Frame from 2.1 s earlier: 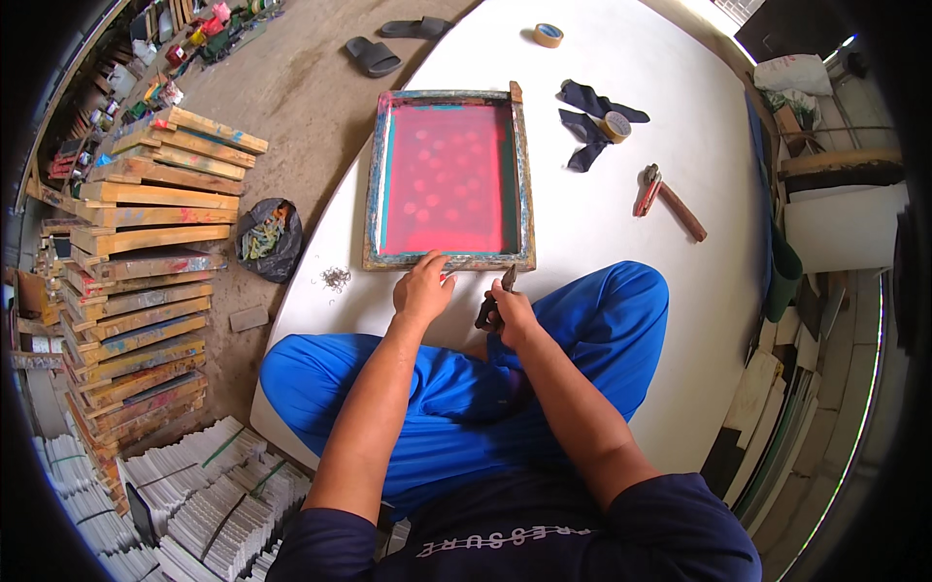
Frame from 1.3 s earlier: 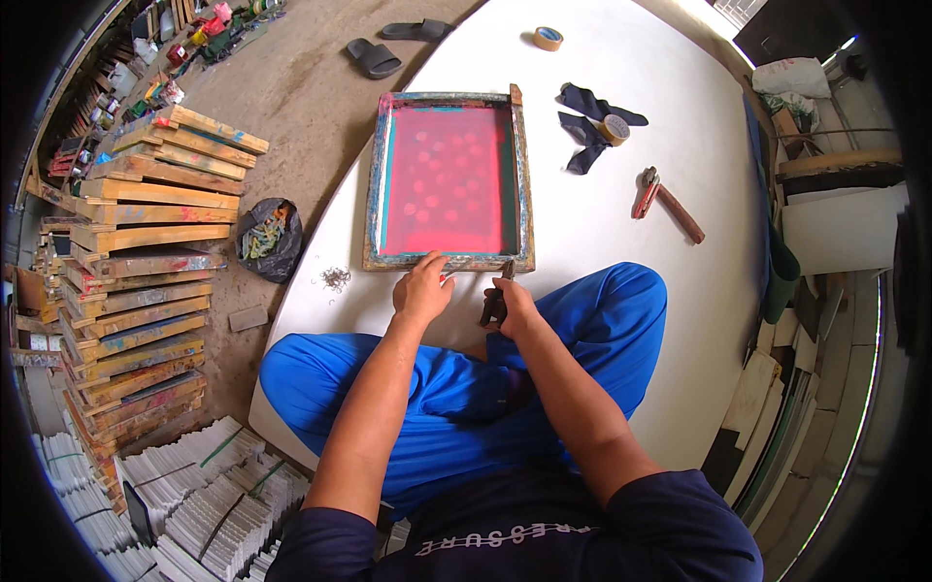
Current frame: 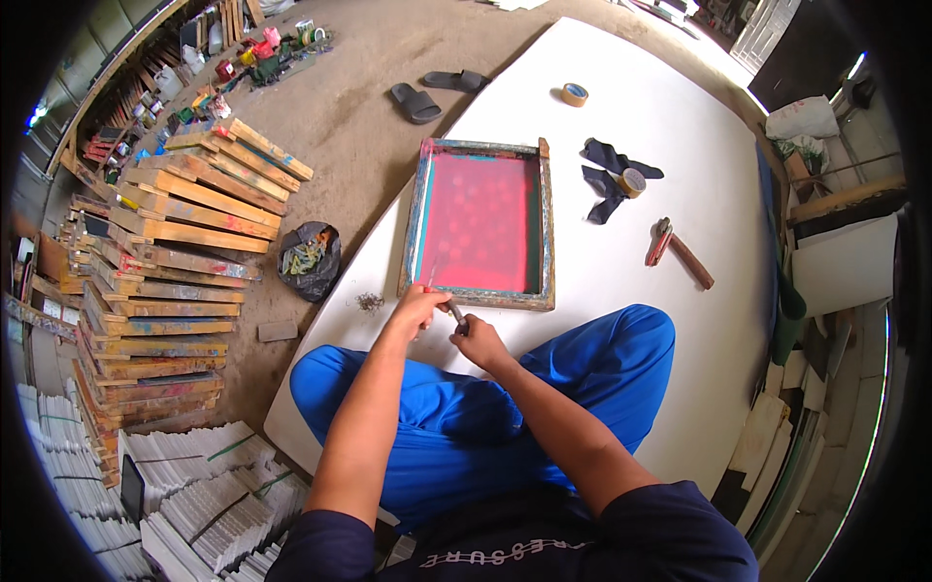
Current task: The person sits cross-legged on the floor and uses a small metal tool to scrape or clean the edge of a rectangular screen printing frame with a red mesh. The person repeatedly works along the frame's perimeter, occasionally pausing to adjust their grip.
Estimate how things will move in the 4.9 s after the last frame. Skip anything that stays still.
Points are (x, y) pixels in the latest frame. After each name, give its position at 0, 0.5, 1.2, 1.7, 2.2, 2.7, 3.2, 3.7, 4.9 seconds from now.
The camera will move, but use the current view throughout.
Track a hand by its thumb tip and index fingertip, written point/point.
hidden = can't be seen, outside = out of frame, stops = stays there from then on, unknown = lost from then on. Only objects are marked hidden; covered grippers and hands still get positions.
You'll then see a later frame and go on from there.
dark metal pliers: (459, 319) (417, 317) (521, 309) (526, 311) (538, 317) (531, 318) (527, 320) (530, 319) (526, 305)
small red-handled screwdriver: (430, 282) (364, 283) hidden hidden hidden hidden hidden (485, 297) (485, 291)
left hand: (449, 292)/(445, 299) (388, 294)/(387, 301) (452, 300)/(443, 287) (455, 307)/(447, 287) (458, 305)/(452, 282) (471, 303)/(467, 280) (479, 300)/(472, 282) stops
right hand: (453, 335)/(461, 331) (417, 336)/(423, 332) (512, 315)/(516, 319) (519, 316)/(519, 320) (527, 316)/(528, 322) (521, 318)/(523, 326) (517, 322)/(519, 331) (523, 322)/(523, 333) (530, 315)/(533, 320)

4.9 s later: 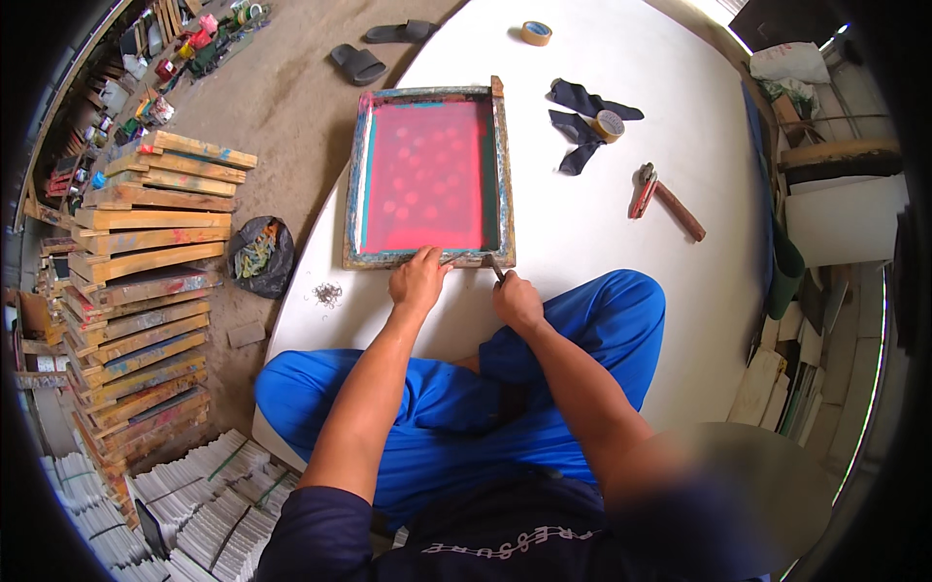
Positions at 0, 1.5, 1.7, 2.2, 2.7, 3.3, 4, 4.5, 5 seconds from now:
dark metal pliers: (498, 272) (512, 267) (512, 269) (483, 276) (412, 299) (483, 282) (499, 275) (496, 267) (486, 272)
small red-handled screwdriver: (450, 262) (451, 262) (450, 262) (436, 259) (364, 268) (360, 269) (411, 272) stops
left hand: (450, 269)/(438, 250) (450, 269)/(441, 250) (448, 269)/(439, 252) (447, 262)/(444, 257) (378, 271)/(376, 276) (367, 270)/(357, 267) (406, 279)/(403, 255) stops
right hand: (503, 283)/(508, 286) (525, 281)/(531, 280) (517, 281)/(523, 278) (477, 291)/(492, 286) (406, 306)/(415, 313) (471, 284)/(473, 292) (487, 276)/(495, 287) (498, 280)/(505, 287) (482, 283)/(489, 289)

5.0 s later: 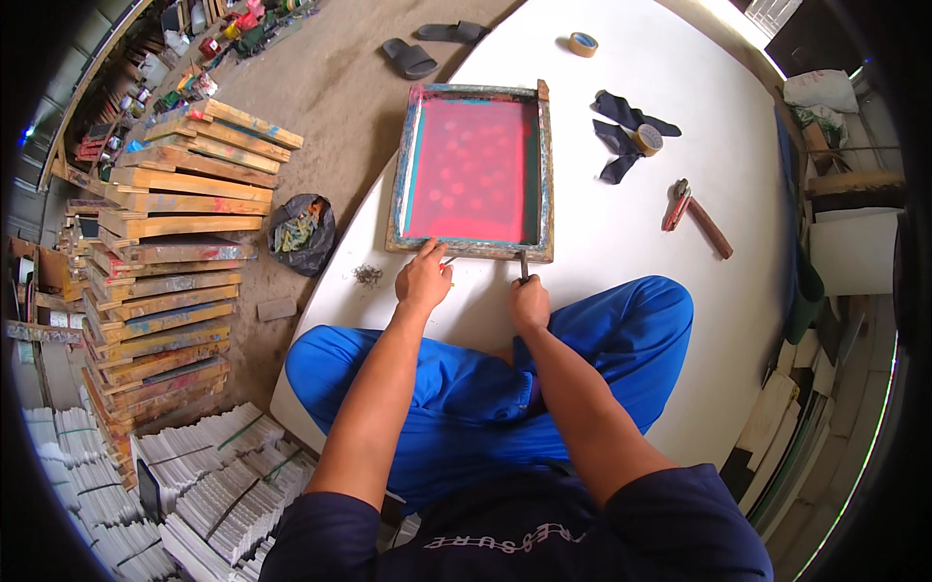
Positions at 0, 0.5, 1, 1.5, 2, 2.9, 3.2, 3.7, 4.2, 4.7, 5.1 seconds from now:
dark metal pliers: (524, 271) (531, 268) (527, 266) (535, 264) (540, 266) (541, 261) (533, 270) (541, 263) stops
right hand: (519, 281)/(525, 288) (527, 277)/(527, 287) (520, 277)/(525, 285) (542, 278)/(547, 277) (550, 272)/(551, 271) (536, 271)/(543, 274) (523, 272)/(527, 281) (548, 272)/(552, 269) (535, 278)/(546, 284) (531, 268)/(540, 279) (539, 273)/(541, 279)

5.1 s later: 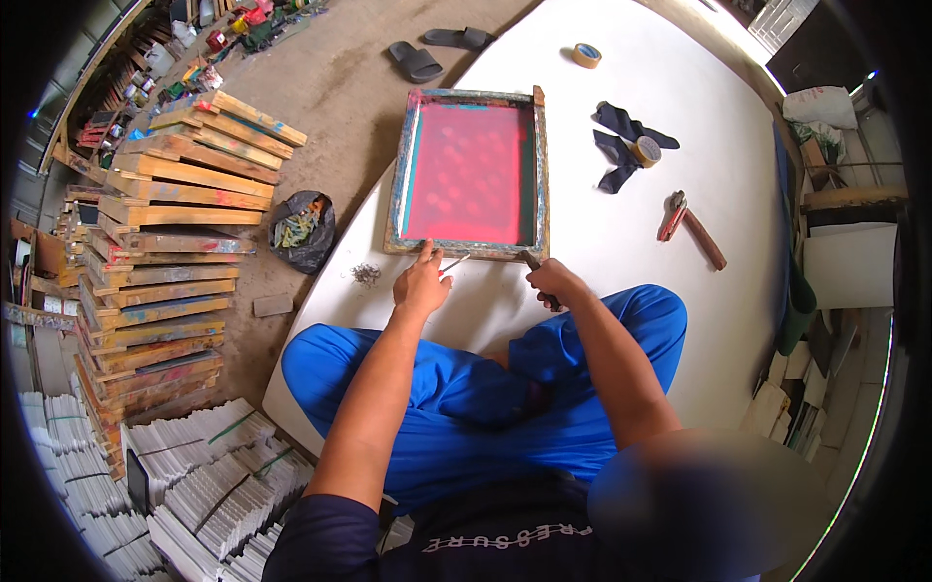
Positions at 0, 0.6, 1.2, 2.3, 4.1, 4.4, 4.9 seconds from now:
dark metal pliers: (534, 268) (524, 271) (461, 293) (521, 278) (525, 274) (481, 288) (460, 296)
small red-handled screwdriver: (451, 265) (445, 264) (426, 265) (417, 263) (431, 259) (442, 255) (410, 262)
left hand: (448, 280)/(439, 252) (450, 272)/(441, 253) (445, 261)/(443, 260) (423, 264)/(411, 245) (434, 265)/(423, 243) (459, 263)/(459, 266) (427, 261)/(426, 264)
right hand: (533, 278)/(535, 284) (517, 279)/(524, 287) (450, 295)/(451, 302) (511, 276)/(513, 291) (516, 283)/(519, 284) (472, 298)/(478, 302) (450, 302)/(451, 304)

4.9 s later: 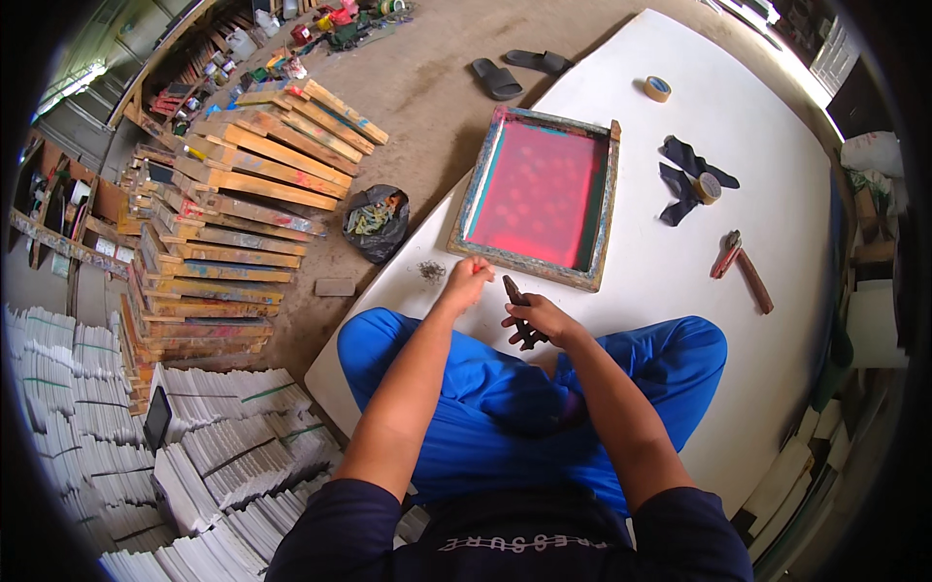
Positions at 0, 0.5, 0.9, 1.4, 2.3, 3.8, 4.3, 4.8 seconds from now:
dark metal pliers: (518, 304) (562, 302) (580, 301) (585, 297) (581, 285) (558, 304) (569, 295) (576, 288)
small red-handled screwdriver: (476, 266) (409, 261) (447, 259) (451, 259) (460, 261) (449, 258) (452, 258) (457, 255)
left hand: (492, 267)/(490, 270) (425, 271)/(421, 282) (460, 258)/(450, 248) (464, 257)/(450, 248) (473, 261)/(454, 250) (459, 259)/(448, 253) (464, 260)/(452, 247) (474, 262)/(456, 248)
right hand: (508, 307)/(508, 311) (552, 304)/(554, 312) (573, 298)/(573, 306) (579, 302)/(581, 311) (574, 293)/(581, 297) (550, 298)/(548, 306) (558, 299)/(555, 309) (568, 294)/(566, 306)

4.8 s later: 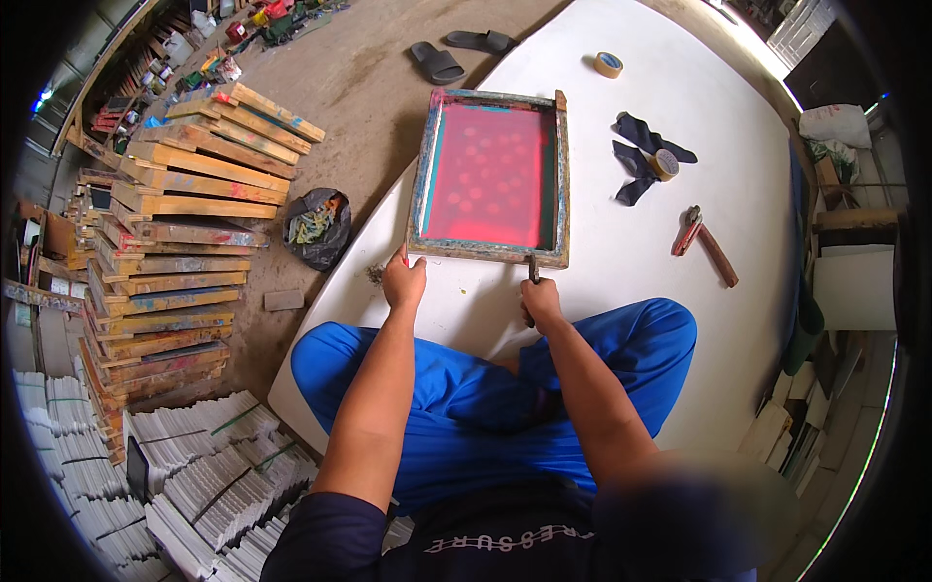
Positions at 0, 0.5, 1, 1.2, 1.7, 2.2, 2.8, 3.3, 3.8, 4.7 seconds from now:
dark metal pliers: (533, 276) (501, 301) (481, 302) (475, 303) (519, 286) (536, 281) (536, 276) (521, 281) (467, 295) (521, 282)
small red-handled screwdriver: (405, 253) (448, 268) (451, 265) (446, 264) (372, 259) (415, 259) (415, 260) (421, 263) (427, 258) (374, 257)
left hand: (423, 259)/(403, 246) (466, 267)/(458, 262) (464, 271)/(454, 274) (457, 267)/(448, 273) (389, 266)/(381, 273) (426, 258)/(411, 246) (426, 257)/(411, 248) (438, 257)/(427, 253) (444, 264)/(452, 269) (394, 259)/(386, 263)
right hand: (524, 283)/(523, 296) (490, 301)/(493, 310) (475, 308)/(468, 310) (469, 303)/(460, 308) (510, 281)/(511, 294) (528, 272)/(528, 288) (530, 281)/(529, 295) (513, 288)/(522, 295) (457, 300)/(464, 311) (509, 278)/(510, 292)

